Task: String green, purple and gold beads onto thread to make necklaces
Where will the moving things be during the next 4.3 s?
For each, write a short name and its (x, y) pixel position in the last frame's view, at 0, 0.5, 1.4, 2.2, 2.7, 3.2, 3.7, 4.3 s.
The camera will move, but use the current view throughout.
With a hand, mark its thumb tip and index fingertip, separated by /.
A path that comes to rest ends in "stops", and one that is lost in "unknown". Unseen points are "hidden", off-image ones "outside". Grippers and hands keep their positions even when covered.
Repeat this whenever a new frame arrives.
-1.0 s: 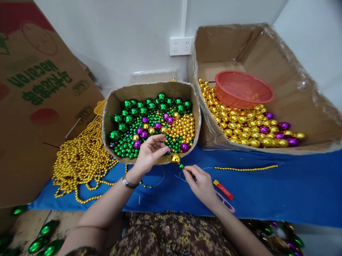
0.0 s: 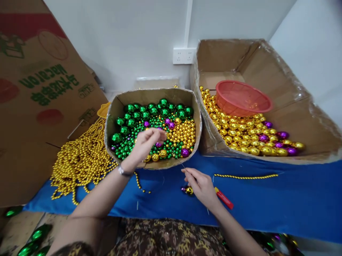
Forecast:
long metal beading needle: (176, 156) (181, 156) (172, 161) (176, 163) (177, 161) (178, 158) (180, 152) (175, 157)
large green bead: hidden (151, 112) (157, 140) (168, 154) (180, 164) (182, 166) (186, 164) (179, 166)
small gold bead: hidden hidden hidden hidden hidden hidden (174, 139) (168, 146)
left hand: (160, 130)/(165, 133) (157, 112)/(151, 109) (151, 134)/(155, 135) (168, 157)/(167, 144) (168, 162)/(170, 149) (175, 146)/(176, 146) (174, 140)/(175, 138) (169, 147)/(169, 143)
right hand: (187, 173)/(181, 171) (188, 172)/(181, 168) (183, 177)/(175, 172) (184, 175)/(178, 172) (186, 175)/(181, 174) (189, 177)/(185, 179) (192, 177)/(187, 178) (187, 178)/(182, 179)

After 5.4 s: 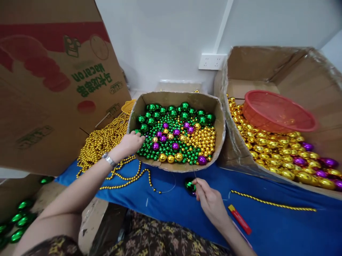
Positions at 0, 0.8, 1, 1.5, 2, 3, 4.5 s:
long metal beading needle: (194, 173) (187, 169) (187, 170) (184, 170) (184, 170) (183, 179) hidden
left hand: (143, 140)/(142, 143) (143, 121)/(146, 116) (149, 119)/(148, 117) (157, 116)/(155, 114) (154, 123)/(152, 127) (152, 145)/(154, 139) (212, 195)/(215, 198)
right hand: (197, 183)/(191, 183) (192, 181)/(186, 177) (192, 182)/(186, 176) (189, 182)/(184, 177) (190, 182)/(184, 178) (190, 191)/(182, 186) (233, 180)/(220, 174)

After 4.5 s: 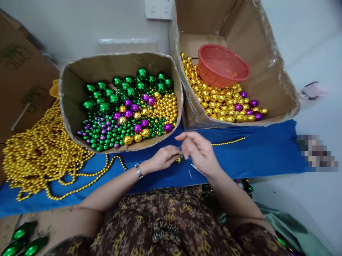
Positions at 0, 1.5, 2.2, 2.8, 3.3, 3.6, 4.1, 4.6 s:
large magenta-purple bead: hidden (150, 123) (154, 134) (171, 139) (167, 142) (167, 141) (172, 138) (170, 142)
small green bead: hidden hidden hidden hidden (149, 121) (149, 123) (166, 131) (164, 136)
large gold bead: hidden hidden hidden hidden (153, 128) (153, 128) (154, 128) (148, 117)
left hand: (179, 156)/(182, 158) (146, 119)/(150, 116) (155, 136)/(155, 125) (161, 136)/(155, 139) (146, 120)/(149, 116) (147, 122)/(150, 118) (159, 128)/(161, 121) (148, 115)/(149, 111)
right hand: (186, 139)/(177, 138) (177, 150)/(171, 148) (173, 151)/(167, 148) (178, 147)/(173, 146) (175, 150)/(170, 150) (175, 149)/(171, 148) (178, 147)/(174, 147) (176, 150)/(172, 150)

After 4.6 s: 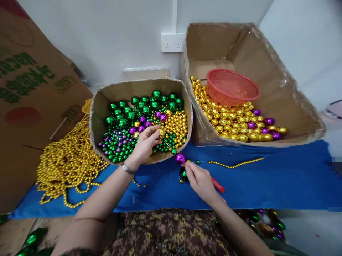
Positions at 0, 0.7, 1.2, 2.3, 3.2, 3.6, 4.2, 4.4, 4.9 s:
long metal beading needle: (175, 151) (172, 150) (173, 151) (173, 152) (162, 157) (163, 157) (162, 167) (161, 180) (171, 165)
large magenta-purple bead: (180, 159) (178, 157) (178, 157) (180, 162) (173, 165) (173, 165) (170, 173) (165, 183) (183, 172)
small green bead: (174, 151) (173, 150) (172, 150) (176, 156) (167, 160) (168, 159) (164, 169) (161, 180) (175, 167)
large gold bead: (161, 133) (161, 138) (166, 144) (170, 148) (160, 154) (160, 153) (156, 164) (156, 176) (163, 160)
small light purple bead: hidden hidden hidden hidden (145, 141) (148, 144) (153, 160) (155, 171) (156, 158)
left hand: (161, 131)/(162, 127) (162, 139)/(159, 133) (166, 146)/(162, 138) (157, 144)/(159, 136) (144, 139)/(146, 136) (148, 143)/(149, 139) (151, 159)/(151, 155) (153, 172)/(152, 169) (153, 158)/(150, 157)
right hand: (187, 167)/(182, 167) (185, 166)/(181, 165) (188, 165)/(182, 160) (185, 166)/(184, 158) (180, 170)/(178, 160) (181, 170)/(179, 160) (176, 177)/(172, 168) (168, 188)/(163, 178) (192, 176)/(183, 164)

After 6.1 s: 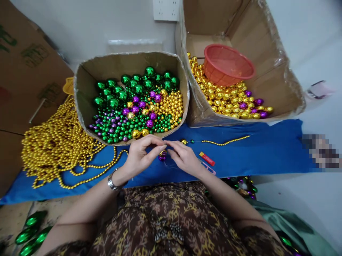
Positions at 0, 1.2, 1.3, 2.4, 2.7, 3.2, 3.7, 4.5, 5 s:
long metal beading needle: (166, 145) hidden hidden (210, 109) (197, 114) (188, 120) (191, 115) (190, 117) (191, 120)
large magenta-purple bead: (162, 157) (171, 143) (169, 147) (168, 144) stops
large gold bead: hidden (136, 134) (136, 134) (145, 128) (147, 126) (146, 121) (145, 121) hidden hidden
left hand: (164, 146)/(164, 146) (173, 151)/(176, 149) (174, 157)/(177, 154) (149, 133)/(148, 129) (151, 129)/(150, 122) (150, 123)/(148, 116) (146, 124)/(150, 116) (151, 124)/(156, 115) (161, 127)/(168, 120)
right hand: (170, 151)/(163, 143) outside outside (205, 133)/(198, 130) (200, 135)/(191, 132) (195, 136)/(187, 134) (198, 134)/(190, 131) (196, 135)/(189, 133) (197, 135)/(189, 134)

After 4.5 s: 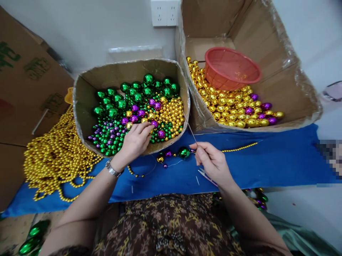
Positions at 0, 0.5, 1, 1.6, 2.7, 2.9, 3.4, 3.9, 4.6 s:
long metal beading needle: (190, 129) (191, 133) (191, 130) (191, 132) (191, 133) (189, 133) (186, 136) (170, 137) (166, 137)
large green bead: hidden hidden hidden hidden hidden hidden (134, 88) (147, 113) (147, 119)
left hand: (150, 134)/(155, 126) (161, 137)/(167, 130) (161, 136)/(163, 137) (166, 136)/(163, 136) (150, 118)/(150, 116) (141, 113)/(141, 112) (143, 102)/(141, 93) (138, 105)/(148, 109) (140, 114)/(146, 115)
right hand: (197, 149)/(189, 146) (198, 150)/(189, 147) (200, 150)/(191, 147) (198, 150)/(190, 147) (198, 149)/(190, 146) (196, 148)/(188, 146) (193, 148)/(186, 147) (182, 150)/(175, 145) (180, 152)/(174, 147)

